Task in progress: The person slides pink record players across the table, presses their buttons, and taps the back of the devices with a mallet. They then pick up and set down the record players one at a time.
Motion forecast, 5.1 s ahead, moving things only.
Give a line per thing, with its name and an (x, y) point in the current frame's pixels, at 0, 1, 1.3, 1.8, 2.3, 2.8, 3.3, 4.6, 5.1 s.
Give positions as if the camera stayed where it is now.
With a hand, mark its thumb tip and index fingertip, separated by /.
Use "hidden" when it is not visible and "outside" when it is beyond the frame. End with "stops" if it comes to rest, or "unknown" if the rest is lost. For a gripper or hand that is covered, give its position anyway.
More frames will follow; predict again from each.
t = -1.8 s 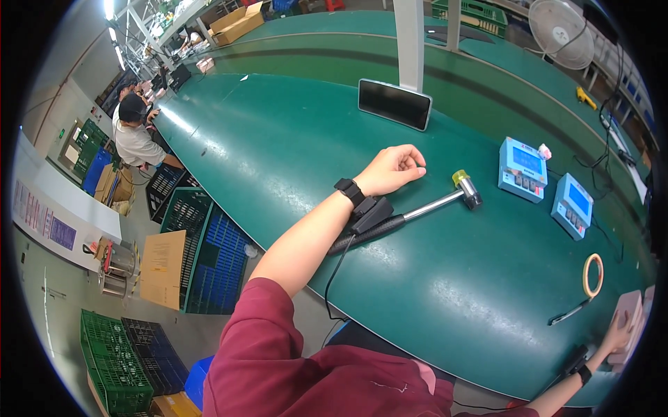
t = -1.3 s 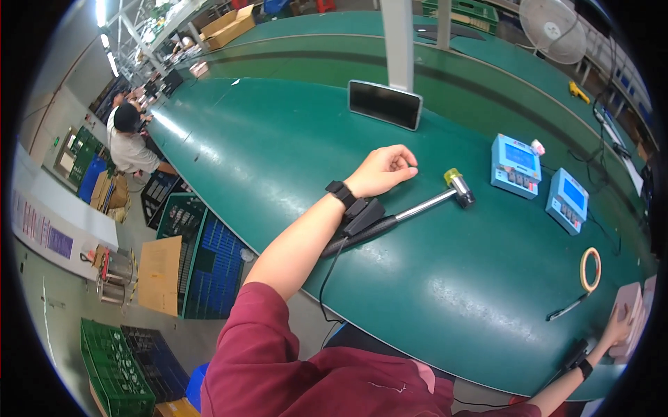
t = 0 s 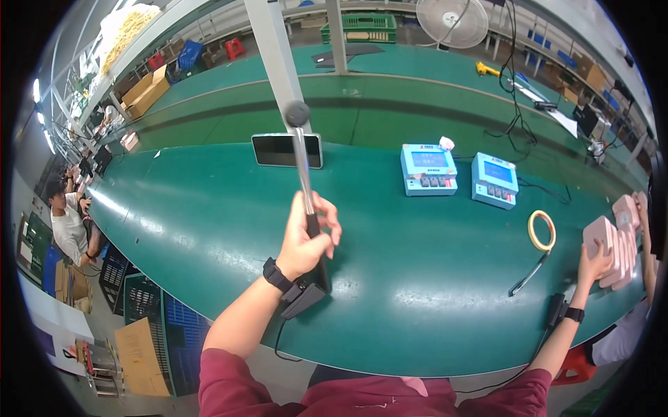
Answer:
mallet with black grip and yellow-black head: (310, 208) (292, 219) (300, 221) (312, 232) (258, 205) (302, 214) (290, 213) (281, 212) (267, 222)
left hand: (330, 239)/(320, 208) (315, 231)/(299, 206) (316, 233)/(304, 215) (337, 234)/(333, 254) (269, 210)/(309, 232) (295, 219)/(319, 238) (302, 210)/(303, 236) (306, 219)/(301, 243) (320, 229)/(314, 246)

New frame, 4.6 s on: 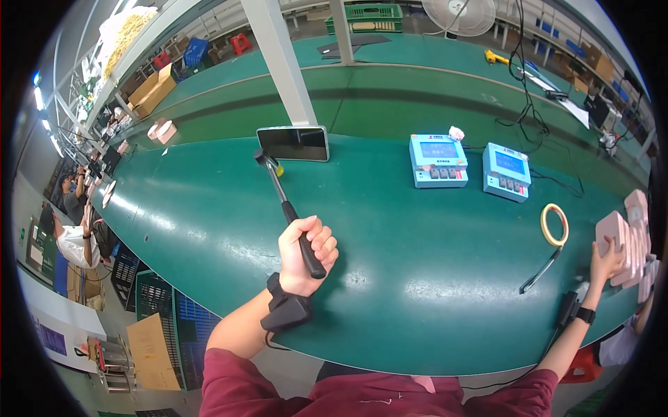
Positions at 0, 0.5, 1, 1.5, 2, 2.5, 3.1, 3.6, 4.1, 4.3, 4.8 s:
mallet with black grip and yellow-black head: (287, 206) (273, 217) (286, 217) (291, 215) (293, 214) (294, 213) (293, 199) (293, 224) (300, 235) (297, 231) (284, 251)
left hand: (312, 214)/(307, 238) (325, 223)/(319, 241) (322, 214)/(318, 232) (328, 213)/(326, 226) (332, 214)/(330, 225) (336, 215)/(332, 224) (338, 217)/(331, 231) (349, 240)/(340, 248) (354, 238)/(346, 244) stops

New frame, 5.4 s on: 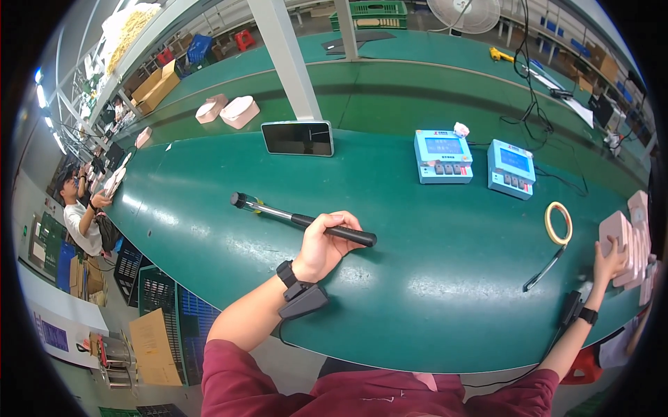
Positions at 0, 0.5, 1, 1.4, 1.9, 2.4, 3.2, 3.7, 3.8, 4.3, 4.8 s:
mallet with black grip and yellow-black head: (297, 219) (299, 228) (300, 230) (302, 222) (300, 228) (304, 206) (313, 207) (307, 211) (307, 208) (319, 217) (319, 217)
left hand: (333, 213)/(353, 227) (339, 213)/(359, 231) (341, 210)/(360, 227) (347, 204)/(365, 224) (351, 212)/(362, 216) (354, 235)/(346, 210) (342, 231)/(338, 220) (334, 214)/(344, 221) (334, 214)/(349, 221) (386, 351)/(408, 327) (433, 315)/(431, 305)

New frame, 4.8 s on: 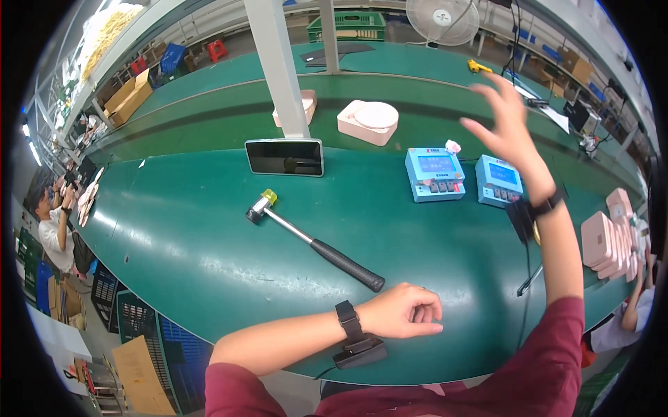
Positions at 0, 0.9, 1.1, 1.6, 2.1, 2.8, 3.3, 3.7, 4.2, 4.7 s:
pink mini record player: (367, 122) (414, 120) (484, 235) (485, 302) (479, 306) (485, 273) stops
pink mini record player: (297, 108) (297, 108) (297, 108) (357, 104) (365, 102) (420, 248) stops
left hand: (438, 329)/(434, 320) (441, 319)/(436, 316) (432, 324)/(426, 320) (364, 119)/(343, 100) (362, 109)/(333, 92) (396, 247)/(373, 226) (426, 246)/(429, 219) (424, 237)/(428, 218) unknown
right hand: (470, 122)/(477, 89) (461, 141)/(416, 101) (510, 252)/(481, 229) (494, 324)/(467, 305) (490, 328)/(468, 299) (477, 298)/(469, 253) (474, 305)/(468, 253) stops

